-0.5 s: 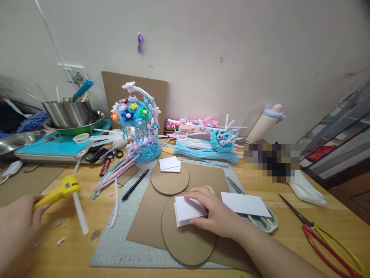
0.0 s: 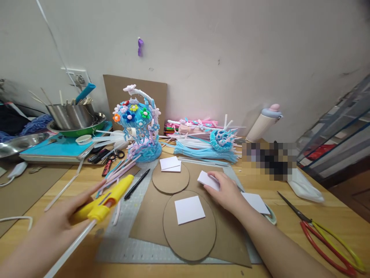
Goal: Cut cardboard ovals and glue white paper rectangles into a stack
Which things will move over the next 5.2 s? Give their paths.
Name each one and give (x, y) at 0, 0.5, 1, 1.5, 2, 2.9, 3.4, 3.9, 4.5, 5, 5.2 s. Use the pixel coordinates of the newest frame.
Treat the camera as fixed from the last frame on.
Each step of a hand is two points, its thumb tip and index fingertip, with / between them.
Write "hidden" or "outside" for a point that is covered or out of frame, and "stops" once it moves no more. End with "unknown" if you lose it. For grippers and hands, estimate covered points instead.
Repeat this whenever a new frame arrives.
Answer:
yellow hot glue gun: hidden (165, 191) (157, 195) (165, 208) (172, 190) (156, 195) (159, 195) (154, 206) stops
white paper rectangle: (208, 181) (210, 179) (218, 169) (212, 172) (210, 175) (210, 178) (209, 175) (191, 200) (192, 208) (194, 207) (197, 205)
right hand: (206, 184)/(207, 175) (208, 181)/(209, 174) (226, 164)/(214, 160) (210, 175)/(211, 167) (201, 196)/(197, 188) (207, 182)/(207, 173) (210, 181)/(209, 168) (203, 207)/(185, 201) (202, 211)/(182, 208) (205, 209)/(184, 211) (208, 208)/(185, 205)

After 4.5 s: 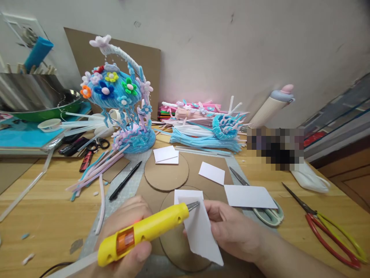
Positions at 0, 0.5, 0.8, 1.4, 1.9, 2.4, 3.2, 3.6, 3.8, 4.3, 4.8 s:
yellow hot glue gun: (145, 232) (144, 230) (144, 229) (140, 230) (136, 234) (151, 248) (150, 250) (152, 246) (152, 250) (149, 246) (151, 238)
white paper rectangle: (202, 232) (205, 230) (210, 228) (217, 224) (217, 220) (201, 226) (206, 230) (201, 224) (201, 225) (204, 224) (202, 216)
left hand: (148, 245)/(151, 247) (151, 239)/(145, 248) (152, 236)/(144, 245) (150, 237)/(137, 244) (149, 247)/(157, 232) (158, 276)/(165, 243) (156, 272)/(155, 251) (163, 275)/(168, 240) (160, 265)/(161, 252) (160, 254)/(150, 254) (161, 250)/(154, 246)
right hand: (216, 232)/(183, 219) (220, 229)/(187, 223) (226, 228)/(188, 216) (237, 225)/(193, 207) (236, 220)/(195, 202) (218, 225)/(183, 209) (223, 228)/(185, 211) (211, 220)/(184, 208) (213, 225)/(183, 213) (218, 220)/(185, 213) (214, 209)/(190, 200)

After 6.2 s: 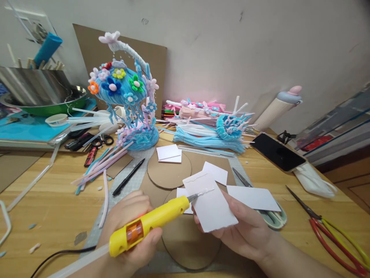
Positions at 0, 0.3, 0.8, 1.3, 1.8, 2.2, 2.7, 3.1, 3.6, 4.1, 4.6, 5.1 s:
yellow hot glue gun: (150, 224) (152, 222) (150, 221) (151, 224) (157, 236) (160, 240) (159, 238) (160, 238) (157, 236) (157, 237) (154, 238) (152, 238)
white paper rectangle: (209, 202) (208, 197) (210, 199) (210, 197) (200, 199) (201, 204) (205, 201) (205, 202) (211, 198) (211, 198) (218, 197) (222, 199)
left hand: (161, 228)/(146, 235) (163, 226)/(162, 226) (160, 224)/(145, 233) (162, 226)/(149, 235) (168, 253)/(171, 234) (169, 254)/(161, 248) (168, 251)/(164, 244) (168, 253)/(159, 243) (167, 248)/(161, 236) (167, 250)/(161, 238) (165, 249)/(149, 243) (161, 243)/(148, 244)
right hand: (230, 202)/(200, 189) (225, 197)/(200, 188) (227, 196)/(202, 188) (229, 201)/(204, 188) (218, 208)/(194, 189) (218, 217)/(197, 182) (223, 214)/(199, 181) (223, 214)/(199, 181) (230, 209)/(202, 182) (232, 214)/(203, 180) (240, 215)/(209, 176) (232, 211)/(209, 183)

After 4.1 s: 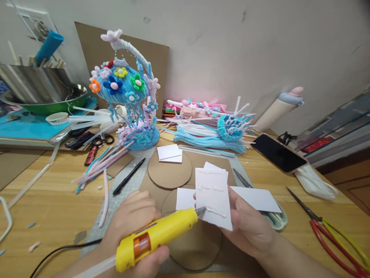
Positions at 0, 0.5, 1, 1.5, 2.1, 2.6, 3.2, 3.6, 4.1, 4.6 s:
yellow hot glue gun: (157, 237) (154, 238) (152, 238) (152, 236) (152, 234) (130, 190) (141, 184) (148, 191) (142, 186) (141, 185)
white paper rectangle: (213, 198) (219, 198) (223, 199) (223, 200) (225, 200) (204, 190) (199, 193) (211, 179) (199, 201) (192, 207)
left hand: (168, 250)/(162, 238) (166, 249)/(150, 243) (161, 243)/(149, 244) (160, 245)/(146, 244) (164, 242)/(147, 242) (135, 186)/(146, 190) (149, 181)/(155, 185) (158, 188)/(165, 192) (153, 184)/(158, 183) (152, 181)/(155, 180)
right hand: (234, 214)/(204, 180) (242, 216)/(210, 176) (234, 212)/(210, 183) (238, 216)/(211, 188) (244, 216)/(211, 184) (214, 212)/(205, 184) (211, 209)/(194, 185) (223, 192)/(214, 161) (214, 216)/(197, 199) (212, 220)/(193, 211)

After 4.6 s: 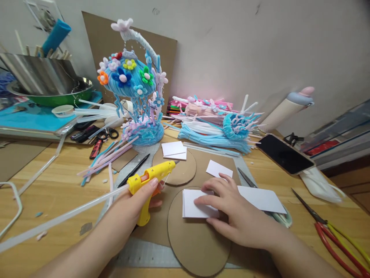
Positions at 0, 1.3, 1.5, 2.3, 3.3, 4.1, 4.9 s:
yellow hot glue gun: (149, 179) (151, 180) (151, 180) (136, 177) (127, 191) stops
white paper rectangle: (194, 205) hidden hidden hidden (208, 226) (203, 208) (203, 209)
white paper rectangle: (197, 204) (196, 204) (196, 204) (199, 204) (208, 222) (202, 206) (202, 207)
left hand: (159, 176)/(161, 176) (161, 177)/(163, 177) (161, 178)/(163, 177) (133, 186)/(135, 179) (196, 218)/(206, 223) (193, 210)/(194, 211) (192, 196)/(187, 198)
right hand: (217, 217)/(198, 208) (213, 218)/(197, 208) (205, 229)/(195, 208) (205, 220)/(196, 189) (233, 255)/(208, 204) (212, 210)/(208, 214) (219, 206)/(207, 197)

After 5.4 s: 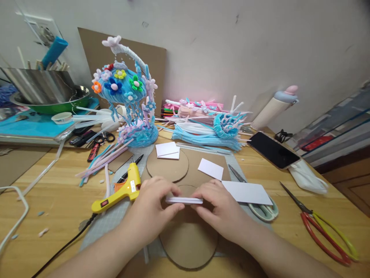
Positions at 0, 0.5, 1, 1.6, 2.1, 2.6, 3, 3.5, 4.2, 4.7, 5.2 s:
yellow hot glue gun: (122, 190) (122, 190) (122, 190) (122, 190) (122, 190) (122, 190) (122, 190) (122, 190) (122, 190) (129, 187) (133, 174)
white paper rectangle: (185, 202) (185, 203) (194, 208) (190, 208) (191, 208) (189, 208) (193, 210) (194, 216) (187, 205) stops
white paper rectangle: (185, 200) (185, 202) (194, 207) (191, 206) (191, 207) (189, 207) (193, 209) (194, 214) (187, 203) stops
left hand: (179, 204)/(180, 195) (179, 202)/(181, 206) (184, 207)/(188, 207) (189, 205)/(188, 210) (184, 207)/(186, 210) (188, 207)/(183, 214) (180, 204)/(189, 210) (180, 207)/(189, 214) (147, 170)/(144, 162) (125, 198)/(120, 191) (122, 189)/(136, 185)
right hand: (198, 205)/(193, 207) (198, 205)/(195, 209) (192, 211)/(193, 208) (192, 208)/(195, 211) (193, 210)/(195, 210) (191, 209)/(197, 213) (202, 223)/(196, 206) (200, 229)/(198, 210) (198, 197)/(197, 183) (209, 174)/(209, 170) (223, 165)/(205, 164)

